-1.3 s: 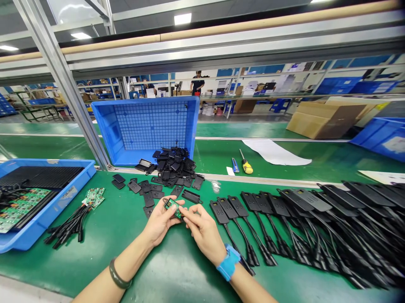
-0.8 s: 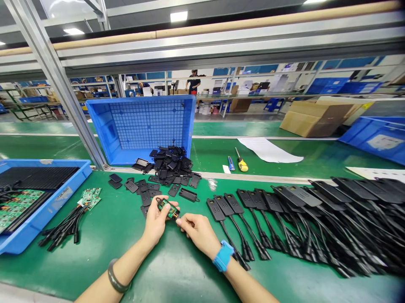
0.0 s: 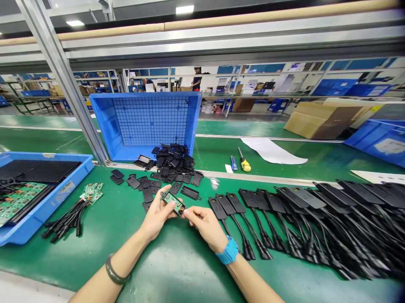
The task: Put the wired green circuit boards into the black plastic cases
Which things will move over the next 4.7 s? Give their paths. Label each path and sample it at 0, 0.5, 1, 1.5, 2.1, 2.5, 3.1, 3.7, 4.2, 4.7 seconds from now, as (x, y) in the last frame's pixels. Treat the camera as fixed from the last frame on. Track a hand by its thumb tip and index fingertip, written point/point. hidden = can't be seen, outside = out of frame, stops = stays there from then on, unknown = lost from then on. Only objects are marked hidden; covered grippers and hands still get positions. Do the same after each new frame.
wired green circuit board: (173, 202) (177, 201) (175, 203) (172, 206) (172, 207) (171, 207) (177, 214) (178, 215) (177, 216) (174, 214)
black plastic case base: (172, 201) (173, 203) (174, 202) (172, 204) (171, 205) (171, 204) (177, 214) (177, 215) (176, 216) (173, 213)
left hand: (176, 201)/(171, 189) (174, 204)/(172, 189) (176, 204)/(174, 190) (174, 200)/(172, 197) (173, 201)/(171, 197) (173, 202)/(170, 198) (186, 215)/(185, 217) (183, 220)/(185, 223) (182, 222)/(185, 224) (182, 209)/(181, 208)
right hand: (183, 211)/(182, 220) (191, 209)/(190, 217) (186, 212)/(187, 223) (180, 216)/(183, 228) (179, 217)/(180, 228) (178, 217)/(179, 226) (185, 212)/(180, 212) (183, 214)/(180, 214) (183, 214)/(181, 217) (206, 184)/(208, 188)

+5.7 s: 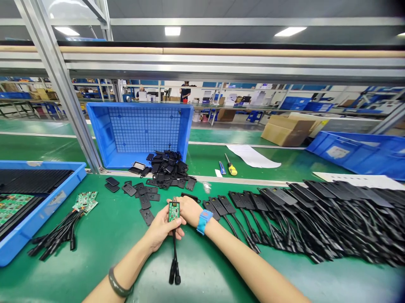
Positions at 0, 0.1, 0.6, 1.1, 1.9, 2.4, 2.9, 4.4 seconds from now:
black plastic case base: (174, 211) (175, 210) (177, 214) (181, 218) (202, 207) (206, 209) stops
black plastic case lid: hidden hidden (180, 214) (183, 217) (202, 207) (206, 208) stops
wired green circuit board: hidden hidden hidden hidden hidden (93, 200) (178, 203) (171, 208)
black plastic case base: hidden hidden hidden hidden hidden hidden (140, 168) (169, 207)
left hand: (183, 218)/(181, 210) (183, 219)/(181, 210) (191, 234)/(187, 214) (191, 227)/(189, 219) (160, 215)/(162, 200) (94, 215)/(97, 208) (147, 177)/(145, 174) (173, 203)/(172, 198)
right hand: (175, 207)/(170, 205) (179, 206)/(172, 202) (186, 209)/(185, 203) (188, 205)/(185, 216) (203, 213)/(200, 205) (175, 231)/(168, 226) (186, 210)/(183, 209) (180, 219)/(181, 221)

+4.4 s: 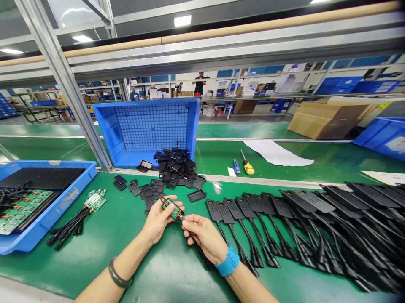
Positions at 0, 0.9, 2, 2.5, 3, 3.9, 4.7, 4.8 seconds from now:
wired green circuit board: (173, 210) (172, 211) (180, 219) (180, 222) (174, 215) (176, 212) hidden hidden
black plastic case base: (171, 208) (171, 209) (178, 218) (178, 222) (172, 213) (176, 213) (184, 217) (186, 215)
left hand: (174, 204)/(175, 199) (175, 206)/(172, 202) (187, 222)/(185, 226) (184, 226)/(185, 229) (182, 211)/(181, 211) (189, 230)/(187, 214) (193, 228)/(191, 216) (191, 234)/(186, 204)
right hand: (182, 221)/(184, 223) (180, 222)/(183, 230) (187, 218)/(182, 217) (185, 219)/(185, 223) (201, 178)/(204, 180) (188, 209)/(186, 199) (188, 207)/(187, 211) (184, 213)/(187, 199)

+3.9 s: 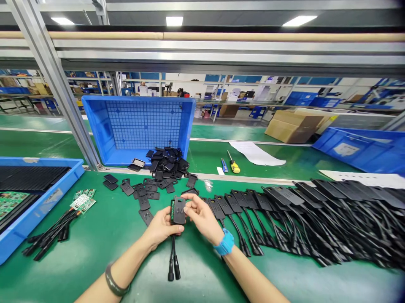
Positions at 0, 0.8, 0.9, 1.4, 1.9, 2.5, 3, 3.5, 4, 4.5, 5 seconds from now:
black plastic case base: (175, 211) (183, 216) (184, 213) (197, 201) (206, 210) stops
black plastic case lid: (180, 211) (183, 215) (183, 212) (197, 200) (203, 209) stops
wired green circuit board: hidden hidden hidden hidden (80, 202) (171, 202) (173, 191) (167, 200) (164, 206) (166, 208) (165, 209)
black plastic case base: (139, 163) (139, 163) (139, 163) (139, 163) (139, 163) (139, 163) (160, 190) (165, 200) (162, 204) (165, 207) (164, 207)
left hand: (187, 228)/(183, 212) (190, 226)/(187, 213) (188, 231)/(181, 202) (144, 214)/(147, 200) (74, 207)/(80, 202) (135, 168)/(133, 166) (162, 194)/(157, 182) (166, 202)/(164, 186) (165, 199)/(165, 196) (169, 202)/(167, 199) (169, 204)/(167, 201)
right hand: (186, 207)/(182, 197) (185, 205)/(184, 209) (181, 212)/(183, 197) (194, 206)/(195, 197) (177, 222)/(169, 219) (185, 210)/(180, 208) (196, 204)/(190, 202) (185, 213)/(181, 212) (179, 219)/(176, 220) (174, 220)/(179, 231) (175, 217)/(177, 229)

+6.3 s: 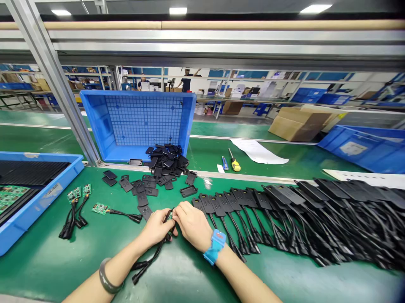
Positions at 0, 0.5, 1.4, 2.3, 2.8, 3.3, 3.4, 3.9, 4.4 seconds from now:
black plastic case base: (169, 215) (169, 208) (171, 212) (175, 209) (177, 210) (172, 227) (171, 223) (217, 187) hidden
black plastic case lid: hidden hidden (173, 210) (176, 208) (177, 209) (172, 225) (171, 222) (218, 186) hidden
left hand: (177, 219)/(177, 222) (179, 217)/(176, 205) (182, 226)/(180, 209) (176, 229)/(168, 192) (175, 213)/(172, 192) (172, 209)/(175, 194) (170, 208)/(173, 193) (159, 193)/(164, 184) (164, 196)/(168, 187)
right hand: (176, 213)/(176, 217) (186, 177)/(189, 179) (177, 204)/(179, 199) (177, 213)/(176, 198) (175, 216)/(182, 198) (158, 238)/(176, 199) (158, 234)/(175, 197) (214, 192)/(228, 184) (264, 179)/(285, 171)

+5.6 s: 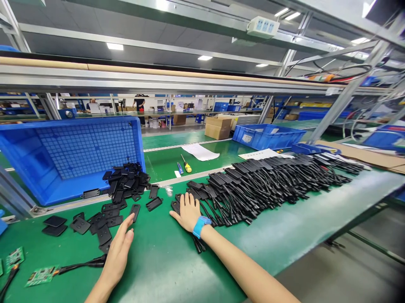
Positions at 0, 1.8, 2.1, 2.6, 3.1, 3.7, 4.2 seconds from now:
bunch of black cased units with cables: (182, 205) (193, 192) (199, 194) (199, 194) (199, 194) (195, 192) (202, 186)
right hand: (171, 210)/(182, 195) (186, 193)/(189, 190) (208, 180)/(205, 178) (196, 168)/(196, 164) (206, 183)/(206, 179) (195, 185)/(195, 184) (176, 178)/(178, 176)

